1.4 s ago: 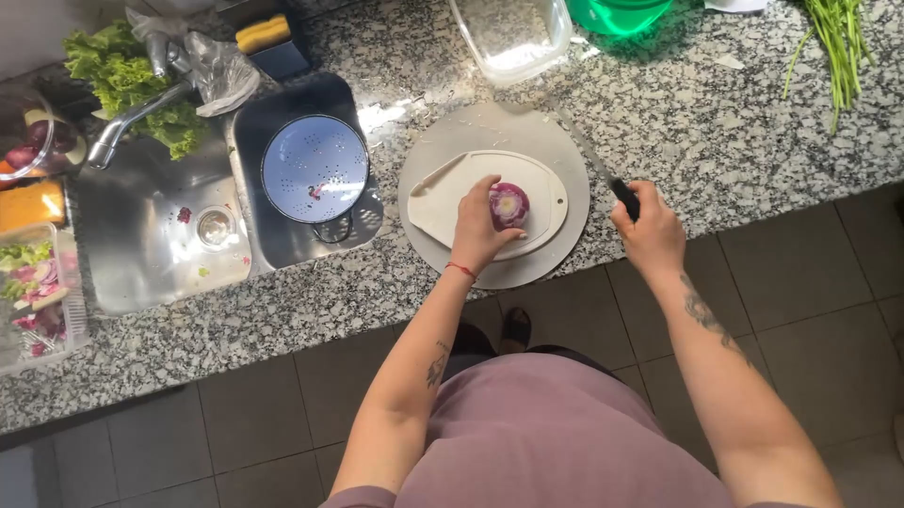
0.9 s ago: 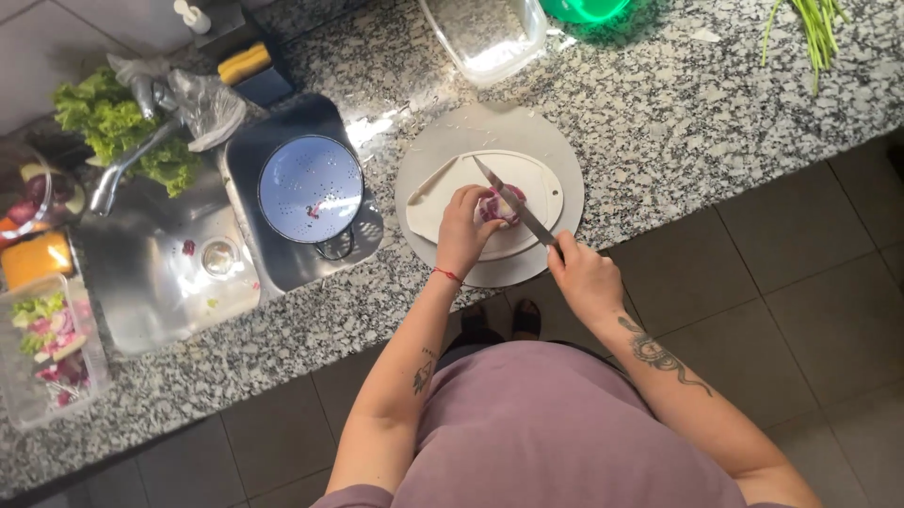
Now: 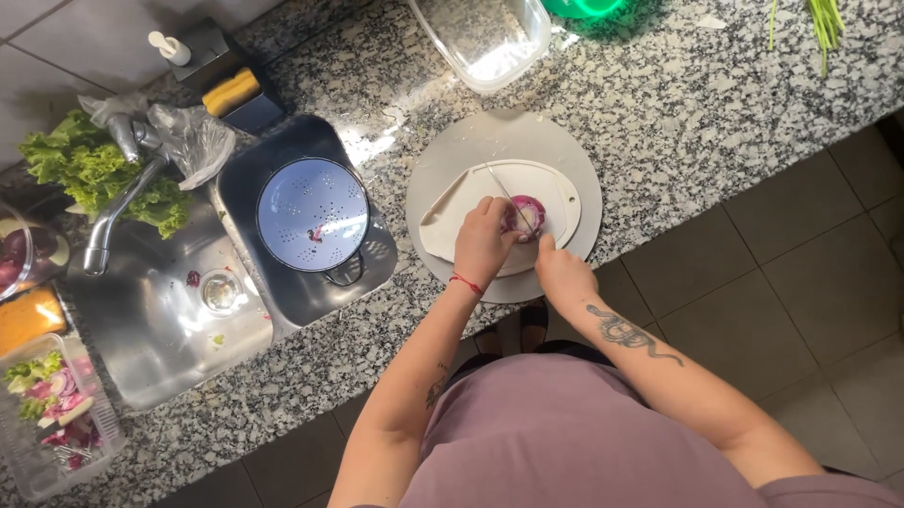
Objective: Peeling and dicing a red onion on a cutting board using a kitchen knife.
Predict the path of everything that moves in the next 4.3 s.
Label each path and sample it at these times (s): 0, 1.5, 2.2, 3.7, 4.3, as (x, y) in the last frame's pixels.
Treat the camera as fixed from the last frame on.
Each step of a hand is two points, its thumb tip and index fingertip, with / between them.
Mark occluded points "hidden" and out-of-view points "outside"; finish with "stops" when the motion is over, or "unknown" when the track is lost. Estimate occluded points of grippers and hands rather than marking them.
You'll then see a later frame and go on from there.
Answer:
black-handled kitchen knife: (520, 213) (521, 239) (521, 224) (626, 236) (593, 206)
peeled red onion: (520, 217) (497, 234) (494, 234) (814, 330) (814, 330)
left hand: (518, 236)/(510, 211) (507, 253)/(495, 218) (501, 259)/(491, 221) (358, 160)/(360, 166) (319, 251)/(286, 229)
right hand: (547, 260)/(553, 244) (549, 281)/(556, 283) (552, 268)/(559, 259) (648, 266)/(648, 222) (627, 245)/(627, 216)

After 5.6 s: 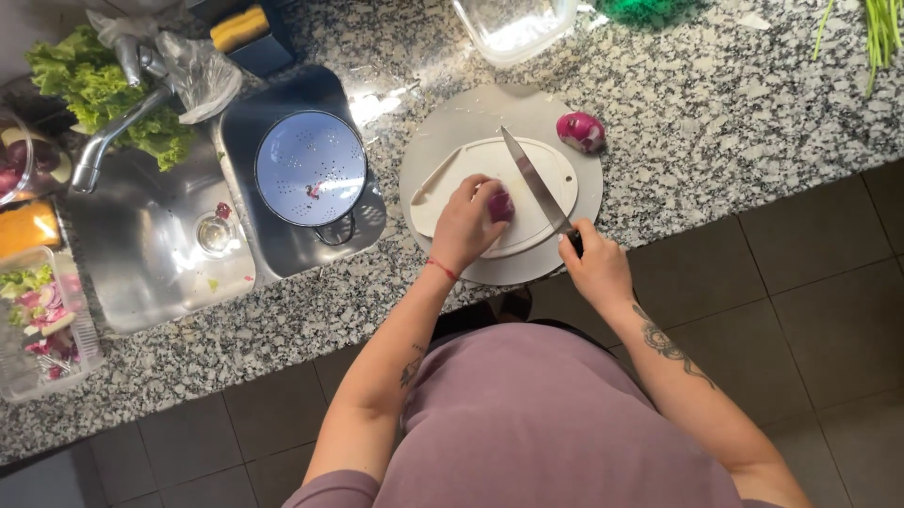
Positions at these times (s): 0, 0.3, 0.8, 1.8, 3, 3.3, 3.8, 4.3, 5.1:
black-handled kitchen knife: (541, 190) (530, 203) (527, 203) (520, 192) (514, 182) (508, 177) (510, 169) (508, 176) (506, 177)
peeled red onion: (497, 205) (504, 195) (503, 191) (500, 189) (501, 188) (500, 185) (499, 184) (498, 185) (505, 195)
right hand: (565, 235)/(572, 236) (555, 252)/(564, 250) (550, 252)/(559, 253) (541, 241)/(546, 243) (535, 228)/(541, 233) (532, 221)/(535, 228) (531, 217)/(535, 223) stops

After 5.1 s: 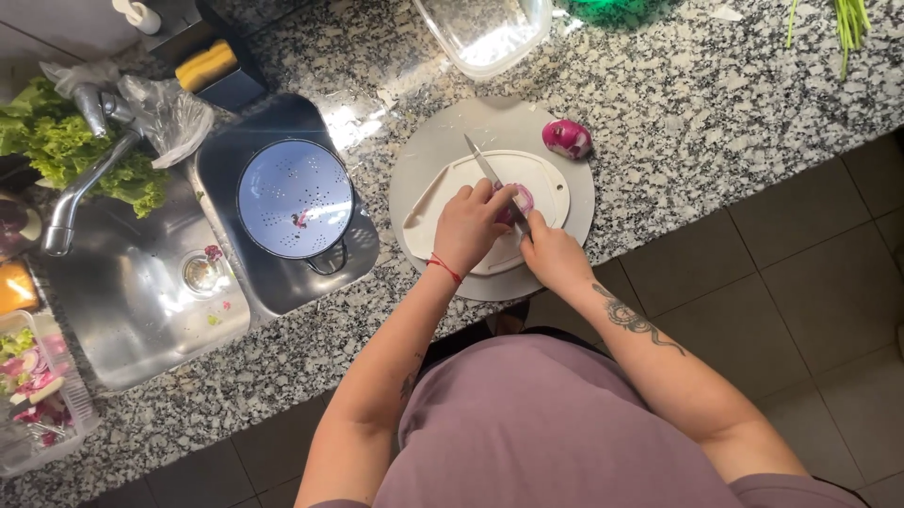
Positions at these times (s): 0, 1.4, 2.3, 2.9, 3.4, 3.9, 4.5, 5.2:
black-handled kitchen knife: (503, 193) (519, 218) (544, 195) (514, 207) (506, 196) (505, 190) (514, 215) (517, 217)
left hand: (504, 231)/(513, 192) (505, 215)/(522, 212) (511, 169)/(513, 151) (503, 228)/(501, 198) (501, 226)/(498, 194) (501, 225)/(499, 197) (505, 204)/(506, 204) (505, 203)/(509, 204)
right hand: (528, 234)/(533, 234) (533, 251)/(536, 238) (556, 248)/(564, 238) (539, 260)/(548, 256) (529, 242)/(535, 249) (522, 232)/(526, 239) (528, 249)/(533, 249) (526, 247)/(534, 245)

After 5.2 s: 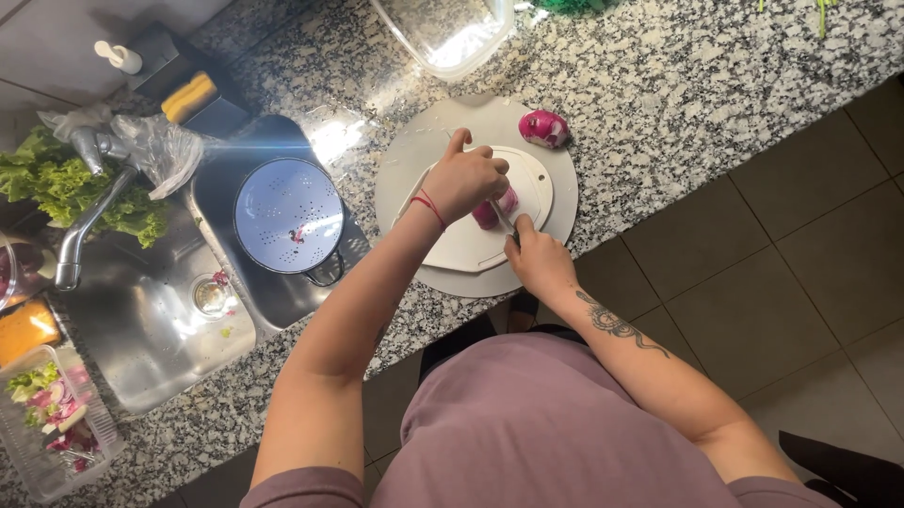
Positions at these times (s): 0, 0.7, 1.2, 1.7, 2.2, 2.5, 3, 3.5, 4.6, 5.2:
black-handled kitchen knife: (499, 210) (492, 187) (483, 189) (479, 184) (489, 198) (491, 205) (493, 207) (494, 208) (485, 189) (476, 184)
left hand: (487, 197)/(491, 198) (465, 200)/(467, 178) (488, 221)/(477, 190) (489, 220)/(477, 194) (486, 217)/(494, 188) (484, 214)/(484, 191) (486, 217)/(486, 196) (486, 216)/(491, 192) (485, 223)/(474, 195) (485, 220)/(477, 189)

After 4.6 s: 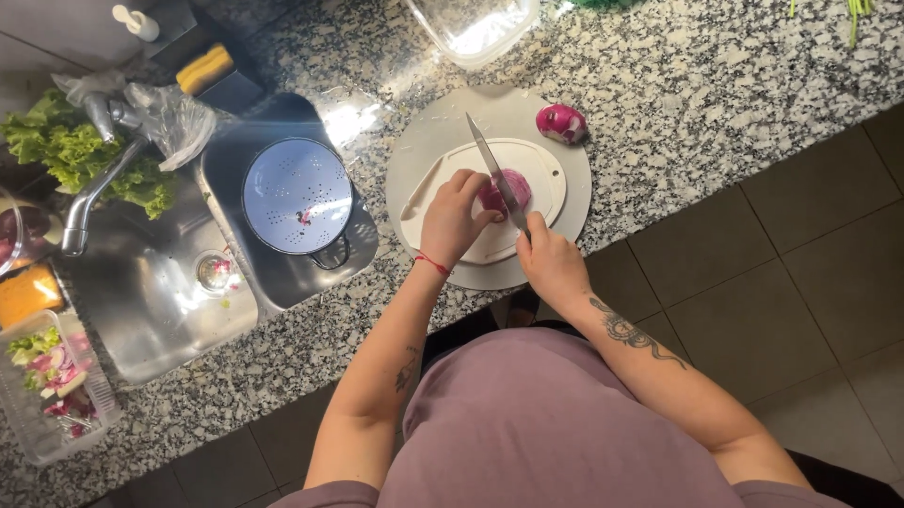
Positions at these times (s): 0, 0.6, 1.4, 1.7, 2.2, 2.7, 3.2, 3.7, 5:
black-handled kitchen knife: (500, 181) (491, 176) (497, 193) (504, 201) (507, 199) (509, 202) (512, 201) (516, 200) (495, 185)
left hand: (497, 216)/(488, 186) (497, 212)/(491, 180) (496, 202)/(495, 187) (495, 194)/(491, 190) (495, 195)/(497, 185) (498, 188)/(502, 185) (500, 187)/(501, 190) (500, 180)/(512, 189) (495, 212)/(491, 185)
right hand: (524, 235)/(529, 229) (515, 226)/(520, 224) (519, 243)/(517, 212) (515, 244)/(517, 211) (514, 244)/(517, 213) (515, 246)/(520, 228) (519, 247)/(523, 226) (521, 245)/(528, 225) (520, 238)/(529, 239)

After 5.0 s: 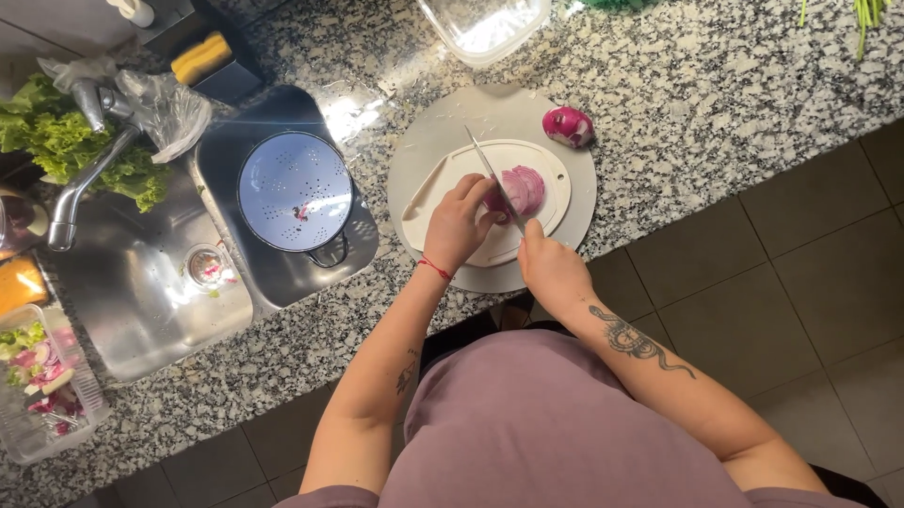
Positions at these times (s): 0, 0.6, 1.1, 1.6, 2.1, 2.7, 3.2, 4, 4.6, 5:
black-handled kitchen knife: (500, 189) (500, 189) (507, 200) (517, 208) (516, 207) (522, 199) (507, 201) (491, 177) (506, 195) (514, 210)
left hand: (499, 215)/(495, 188) (501, 215)/(496, 186) (495, 201)/(494, 195) (503, 215)/(510, 206) (502, 188)/(509, 188) (505, 158)/(516, 144) (500, 213)/(494, 192) (500, 212)/(492, 191) (499, 197)/(502, 186) (500, 213)/(516, 202)
right hand: (524, 243)/(533, 244) (519, 238)/(525, 237) (531, 253)/(532, 233) (532, 245)/(535, 232) (529, 245)/(538, 234) (539, 246)/(545, 237) (529, 254)/(533, 248) (508, 229)/(513, 229) (527, 243)/(533, 228) (527, 243)/(532, 229)

